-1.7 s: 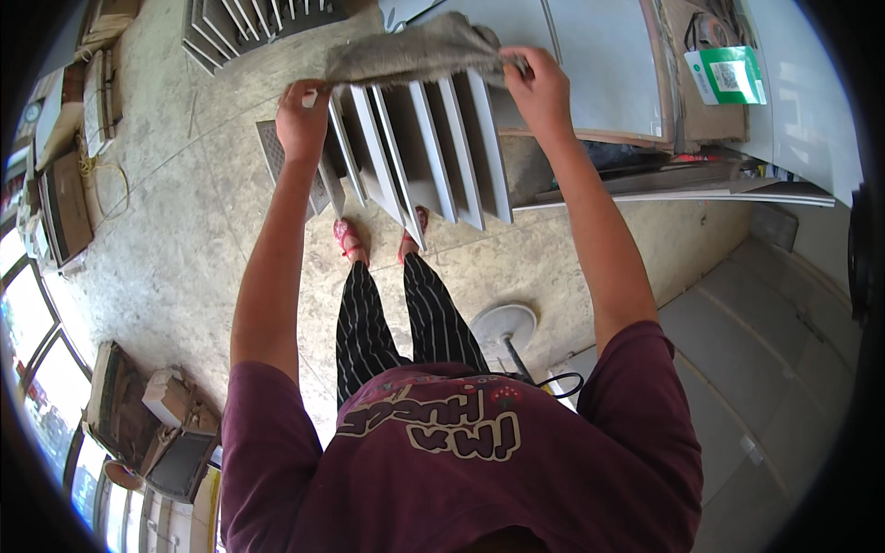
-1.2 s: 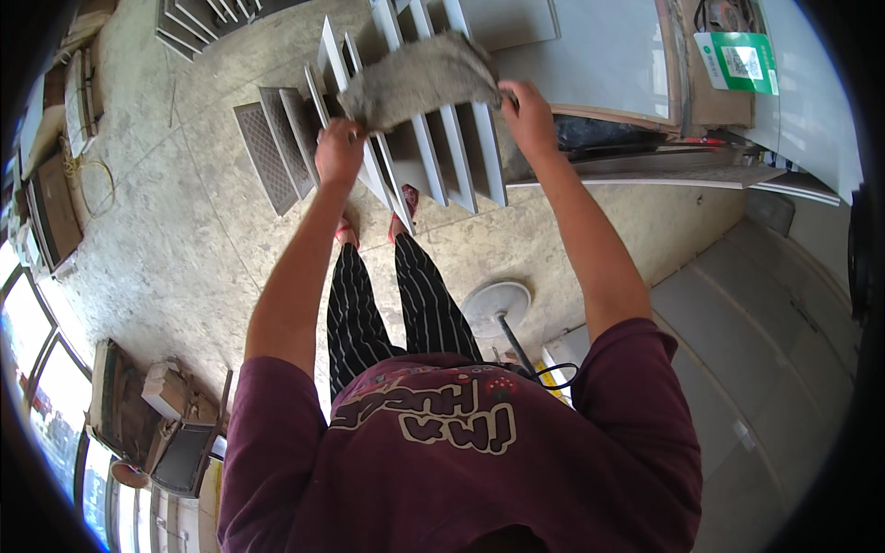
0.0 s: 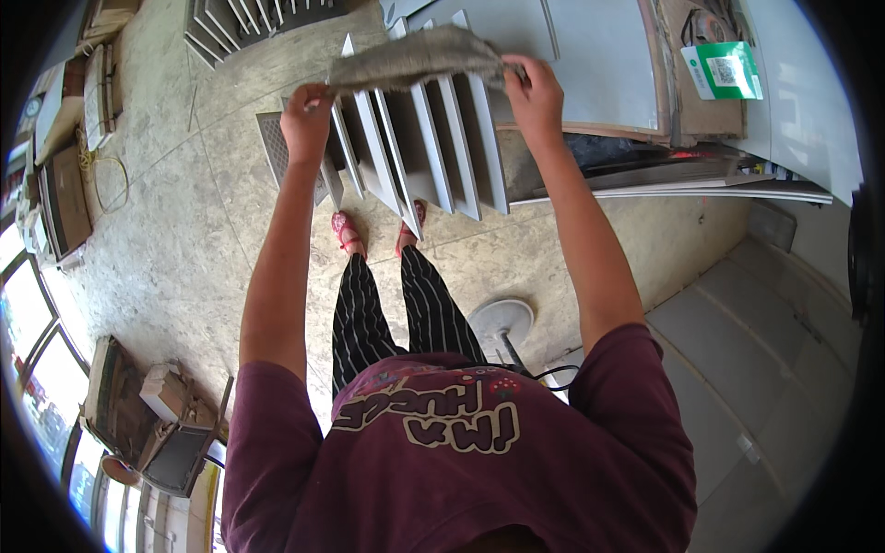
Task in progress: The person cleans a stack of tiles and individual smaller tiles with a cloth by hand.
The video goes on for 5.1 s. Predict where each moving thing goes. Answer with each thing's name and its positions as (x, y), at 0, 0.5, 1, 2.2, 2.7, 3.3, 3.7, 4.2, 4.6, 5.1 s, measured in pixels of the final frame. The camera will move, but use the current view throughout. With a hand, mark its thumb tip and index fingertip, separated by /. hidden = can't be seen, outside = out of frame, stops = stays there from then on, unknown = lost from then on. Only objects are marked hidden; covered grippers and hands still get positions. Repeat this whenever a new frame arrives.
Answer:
gray-brown cleaning cloth: (416, 58) (445, 167) (450, 260) (369, 320) (268, 373) (216, 379) (187, 362) (117, 341) (99, 320) (60, 234)
left hand: (329, 97)/(326, 90) (397, 222)/(391, 216) (378, 272)/(374, 267) (312, 339)/(308, 333) (224, 376)/(221, 374) (207, 381)/(204, 375) (191, 362)/(188, 355) (118, 340)/(111, 336) (96, 320)/(92, 314) (75, 257)/(68, 244)
right hand: (509, 78)/(508, 65) (516, 170)/(514, 158) (522, 255)/(521, 246) (450, 307)/(448, 294) (337, 369)/(330, 361) (232, 391)/(231, 373) (190, 386)/(183, 368) (120, 351)/(109, 331) (101, 327)/(97, 311) (58, 256)/(58, 244)

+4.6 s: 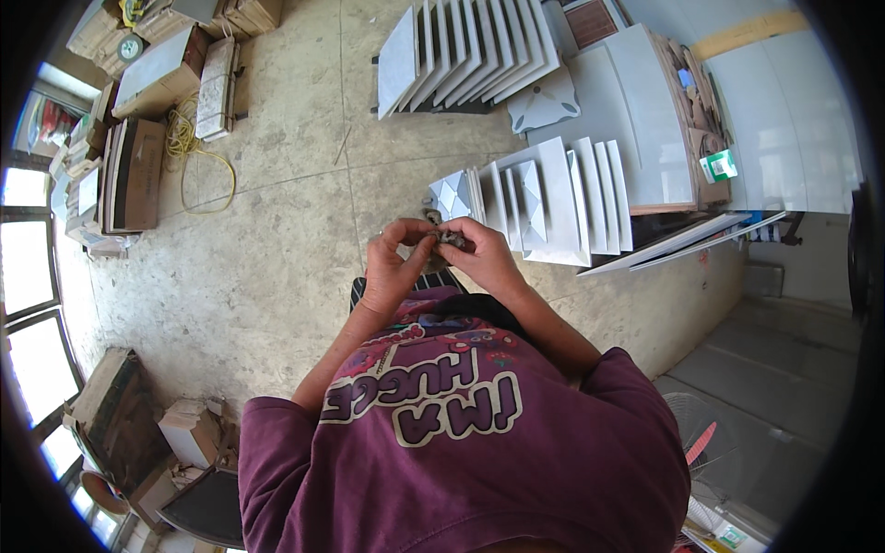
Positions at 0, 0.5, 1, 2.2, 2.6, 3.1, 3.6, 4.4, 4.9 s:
gray-brown cleaning cloth: (442, 238) (432, 138) (464, 62) outside outside outside (480, 9) (461, 33) outside
left hand: (428, 240)/(426, 231) (422, 171)/(418, 153) (414, 109)/(410, 92) (419, 25)/(412, 13) (439, 12)/(439, 6) (446, 2)/outside (424, 17)/(426, 11) (407, 40)/(407, 38) outside
right hand: (441, 247)/(441, 230) (440, 150)/(443, 141) (483, 57)/(485, 49) outside outside outside (528, 8)/(527, 10) (505, 31)/(504, 34) outside

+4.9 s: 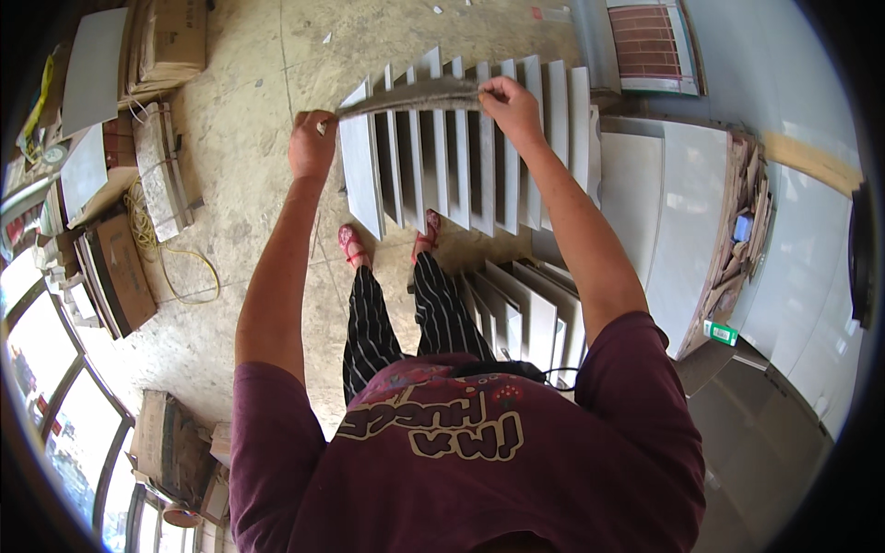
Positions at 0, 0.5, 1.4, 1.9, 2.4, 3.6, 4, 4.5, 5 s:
gray-brown cleaning cloth: (412, 95) (411, 95) (419, 239) (402, 66) (415, 172) (414, 92) (421, 217) (450, 265) (502, 68)
left hand: (333, 122)/(330, 118) (365, 136)/(363, 136) (359, 258)/(357, 257) (340, 110)/(336, 106) (373, 217)/(369, 217) (363, 133)/(358, 131) (377, 256)/(374, 258) (378, 260)/(378, 253) (438, 109)/(434, 102)
right hand: (481, 98)/(481, 92) (466, 118)/(466, 114) (470, 248)/(468, 244) (472, 80)/(471, 75) (469, 200)/(468, 198) (468, 112)/(468, 108) (476, 238)/(475, 236) (507, 245)/(503, 241) (563, 106)/(563, 101)

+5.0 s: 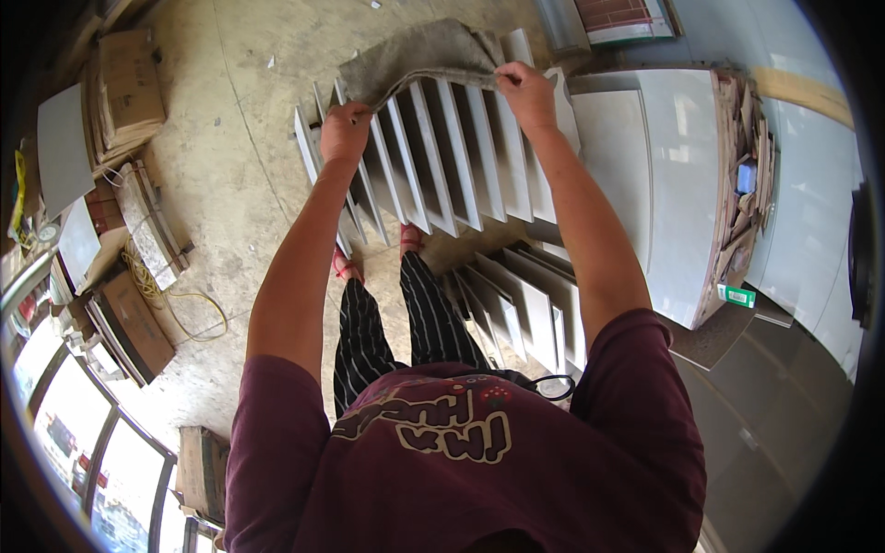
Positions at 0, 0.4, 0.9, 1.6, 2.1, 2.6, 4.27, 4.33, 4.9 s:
gray-brown cleaning cloth: (422, 55) (440, 158) (460, 255) (476, 61) (489, 134) (495, 249) (407, 367) (409, 365) (453, 332)
left hand: (366, 117)/(362, 110) (395, 209)/(392, 206) (406, 287)/(405, 284) (396, 115)/(391, 107) (439, 183)/(435, 179) (442, 284)/(439, 279) (156, 311)/(158, 296) (163, 312)/(164, 294) (289, 313)/(290, 303)
right hand: (501, 78)/(500, 73) (511, 185)/(510, 181) (520, 276)/(517, 274) (565, 81)/(565, 74) (562, 167)/(561, 163) (556, 266)/(556, 263) (693, 353)/(699, 335) (689, 347)/(694, 329) (627, 325)/(624, 319)

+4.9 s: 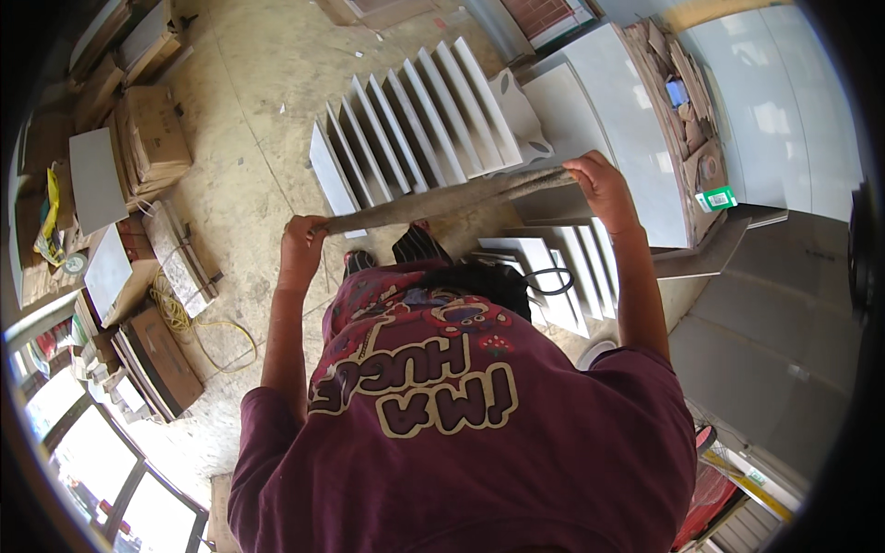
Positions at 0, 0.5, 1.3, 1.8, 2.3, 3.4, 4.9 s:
gray-brown cleaning cloth: (445, 202) (435, 107) (450, 99) (485, 219) (455, 95) (472, 143) (395, 83)
left hand: (322, 230)/(323, 220) (337, 132)/(334, 130) (398, 171)/(395, 161) (410, 238)/(411, 238) (357, 133)/(357, 129) (410, 202)/(409, 198) (356, 152)/(353, 146)
right hand: (577, 171)/(571, 165) (528, 82)/(525, 81) (532, 125)/(528, 122) (567, 199)/(563, 198) (555, 86)/(550, 82) (556, 172)/(552, 170) (468, 90)/(464, 88)

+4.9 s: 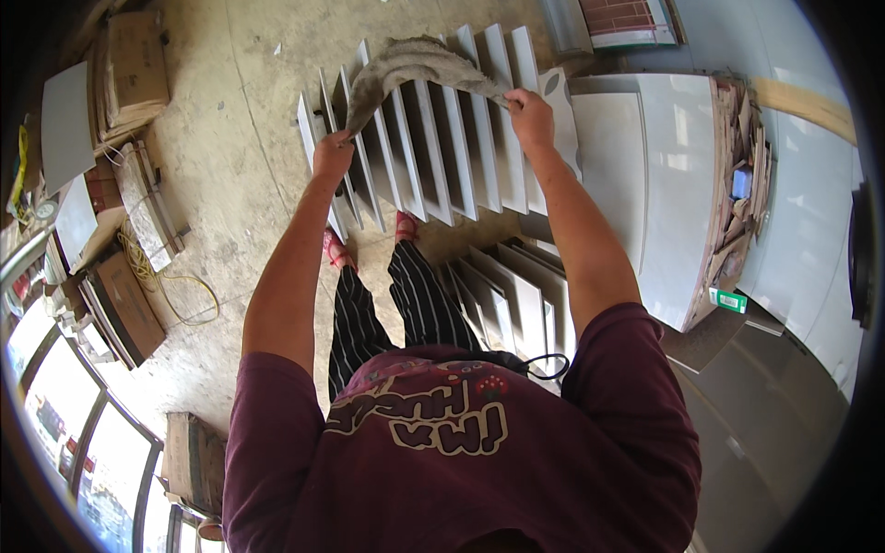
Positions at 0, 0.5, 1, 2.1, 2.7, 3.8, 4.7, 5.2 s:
gray-brown cleaning cloth: (418, 62) (427, 116) (439, 233) (369, 63) (392, 185) (308, 76) (363, 223) (372, 249)
left hand: (347, 142)/(345, 130) (361, 199)/(362, 196) (353, 274)/(355, 272) (310, 141)/(314, 139) (330, 260)/(331, 256) (242, 153)/(247, 149) (324, 297)/(328, 292) (271, 255)/(277, 253)
right hand: (513, 99)/(509, 95) (523, 172)/(519, 167) (536, 259)/(531, 255) (450, 102)/(445, 99) (473, 235)/(469, 233) (413, 84)/(408, 78) (438, 257)/(433, 256) (453, 203)/(447, 200)

